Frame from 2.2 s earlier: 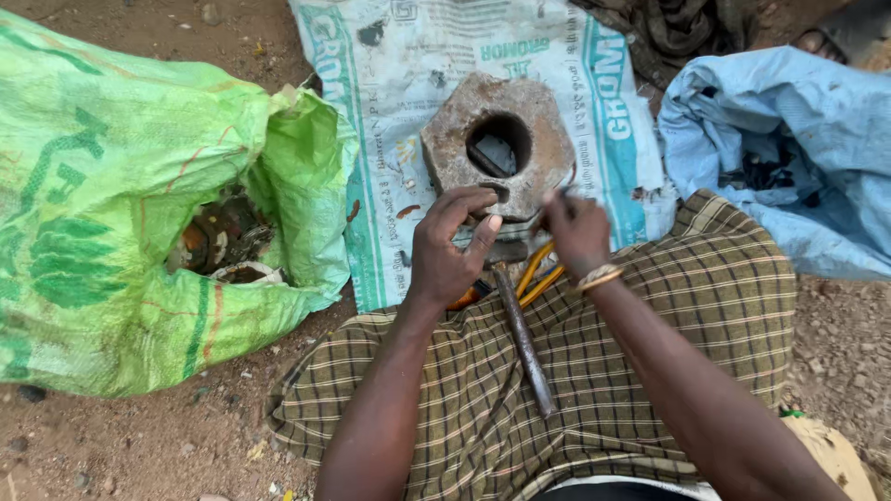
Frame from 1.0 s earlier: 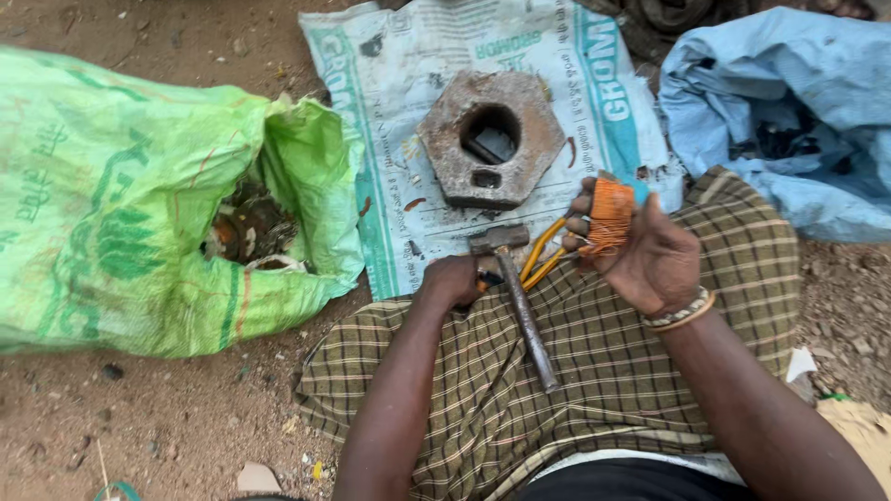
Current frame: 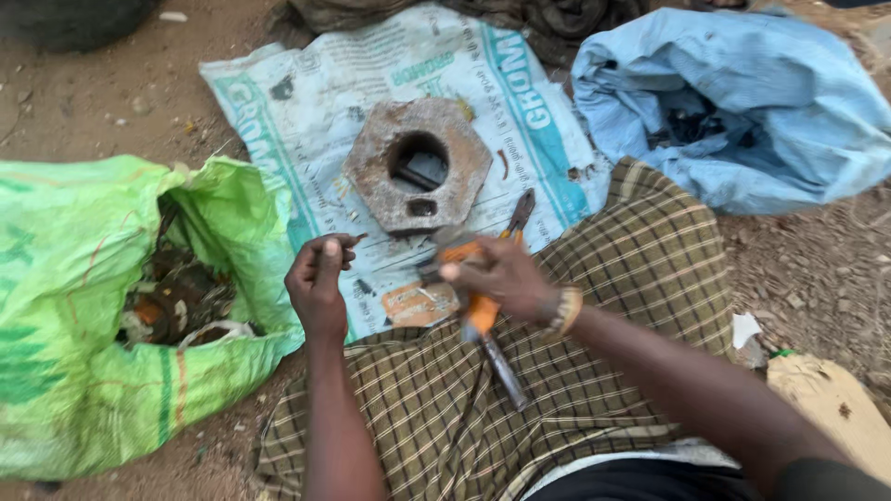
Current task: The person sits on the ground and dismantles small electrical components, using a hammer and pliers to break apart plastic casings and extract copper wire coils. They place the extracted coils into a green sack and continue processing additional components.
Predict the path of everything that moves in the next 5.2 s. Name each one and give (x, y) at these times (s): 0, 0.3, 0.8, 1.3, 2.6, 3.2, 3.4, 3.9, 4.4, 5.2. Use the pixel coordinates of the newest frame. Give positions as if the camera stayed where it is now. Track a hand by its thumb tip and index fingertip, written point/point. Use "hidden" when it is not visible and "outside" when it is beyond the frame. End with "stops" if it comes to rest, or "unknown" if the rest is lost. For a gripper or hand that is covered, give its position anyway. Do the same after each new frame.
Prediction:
orange copper wire coil: (476, 289) (690, 130) hidden hidden hidden hidden hidden hidden hidden hidden
copper-wound electrical component with yellow connector: hidden hidden hidden hidden (462, 213) (528, 255) (495, 277) (533, 277) (470, 267) (310, 254)
small amber plastic piece: hidden hidden hidden hidden hidden (357, 268) (422, 237) (628, 138) stops
left hand: (339, 242)/(353, 240) (311, 238)/(318, 240) (162, 305)/(171, 304) (171, 207)/(162, 211) (414, 285)/(419, 290) (343, 277)/(345, 276) (358, 254)/(352, 230) (488, 303)/(479, 246) (476, 322)/(423, 226) (331, 242)/(256, 240)
right hand: (467, 268)/(457, 255) (685, 143)/(685, 114) (530, 237)/(532, 226) (530, 235)/(532, 223) (474, 212)/(436, 217) (549, 225)/(488, 244) (537, 260)/(492, 251) (552, 234)/(508, 239) (488, 281)/(476, 214) (510, 222)/(514, 212)

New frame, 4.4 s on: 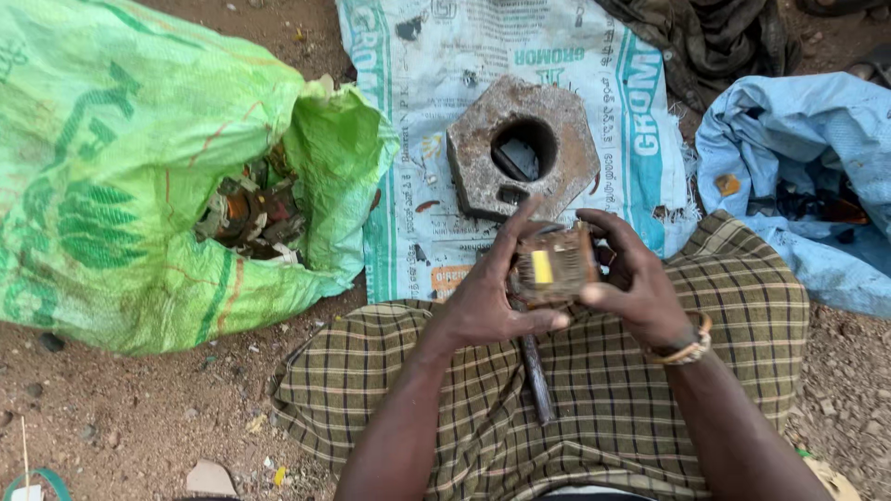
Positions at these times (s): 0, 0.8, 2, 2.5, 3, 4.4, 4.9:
copper-wound electrical component with yellow connector: (554, 267) (397, 198) (464, 252) stops
left hand: (566, 329)/(537, 212) (431, 194)/(354, 166) (407, 304)/(400, 306) (419, 270)/(405, 267) (557, 277)/(538, 274) (516, 243)/(514, 239) (473, 196)/(464, 192)
right hand: (594, 292)/(586, 217) (604, 234)/(608, 225) (451, 308)/(449, 296) (512, 301)/(496, 299) (570, 263)/(552, 275) (540, 197)/(541, 190) (517, 203)/(526, 202)

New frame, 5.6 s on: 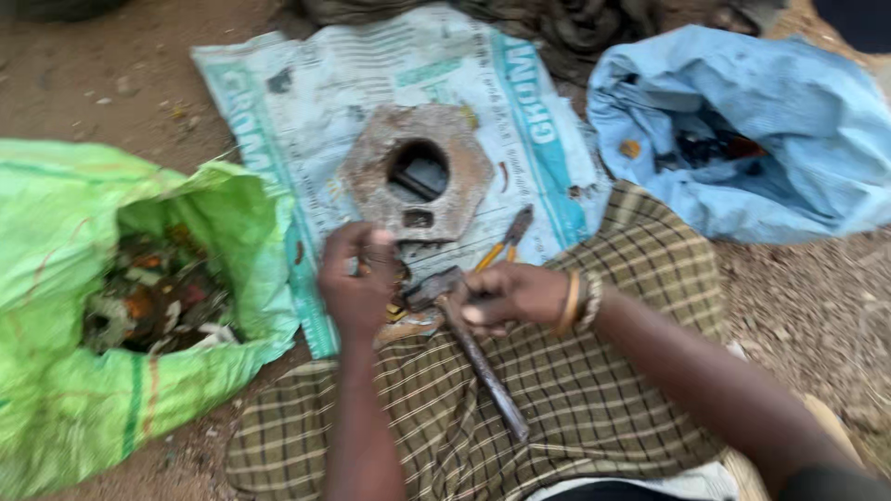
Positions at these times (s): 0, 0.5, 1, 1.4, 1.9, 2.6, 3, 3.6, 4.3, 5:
copper-wound electrical component with yellow connector: (394, 285) (394, 285) (366, 288) (385, 290) (376, 298) (371, 276) stops
left hand: (392, 234)/(376, 224) (360, 268)/(337, 262) (384, 285)/(335, 263) (363, 265)/(348, 253) (345, 262)/(350, 291) (341, 250)/(331, 264) (355, 257)/(314, 234) (427, 348)/(425, 345) (345, 464)/(279, 451) outside
right hand: (479, 300)/(475, 308) (618, 205)/(620, 185) (460, 295)/(474, 284) (393, 348)/(405, 264) (405, 291)/(404, 285) (486, 279)/(494, 270) (503, 309)/(513, 285) (490, 326)/(493, 308) (478, 290)/(471, 272) (472, 280)/(470, 272)

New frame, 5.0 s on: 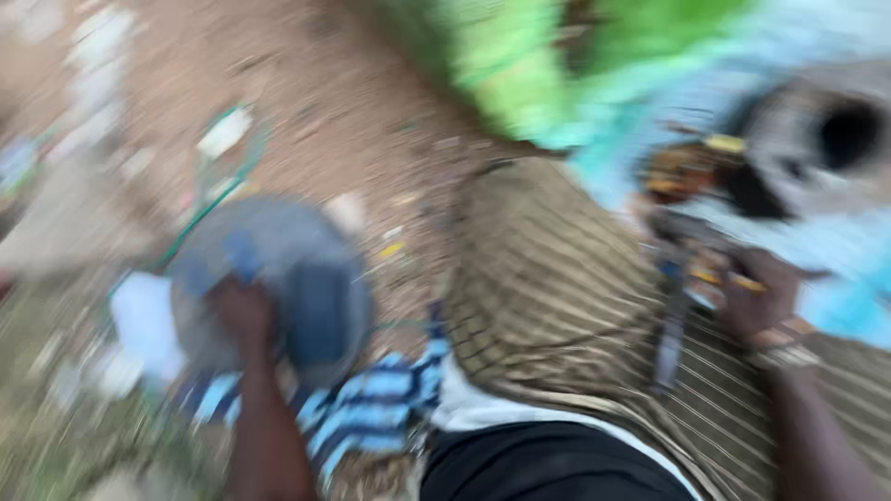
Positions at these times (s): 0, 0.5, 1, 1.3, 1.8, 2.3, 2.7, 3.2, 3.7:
blue-handled metal snips: (230, 278) (573, 266) (798, 301) (702, 230) (664, 154) (655, 181) (659, 201) (654, 180) (676, 260)
left hand: (257, 275)/(230, 273) (495, 338)/(498, 307) (653, 157)/(644, 136) (634, 132)/(615, 141) (635, 127)/(613, 144) (625, 128)/(615, 134) (613, 135)/(622, 123) (611, 132)/(603, 114) (611, 125)/(612, 115)
right hand: (722, 261)/(726, 255) (782, 295)/(638, 286) (741, 375)/(700, 309) (646, 288)/(626, 273) (619, 211)/(598, 210) (606, 233)/(594, 237) (605, 240)/(632, 215) (596, 226)/(621, 198) (622, 290)/(634, 268)

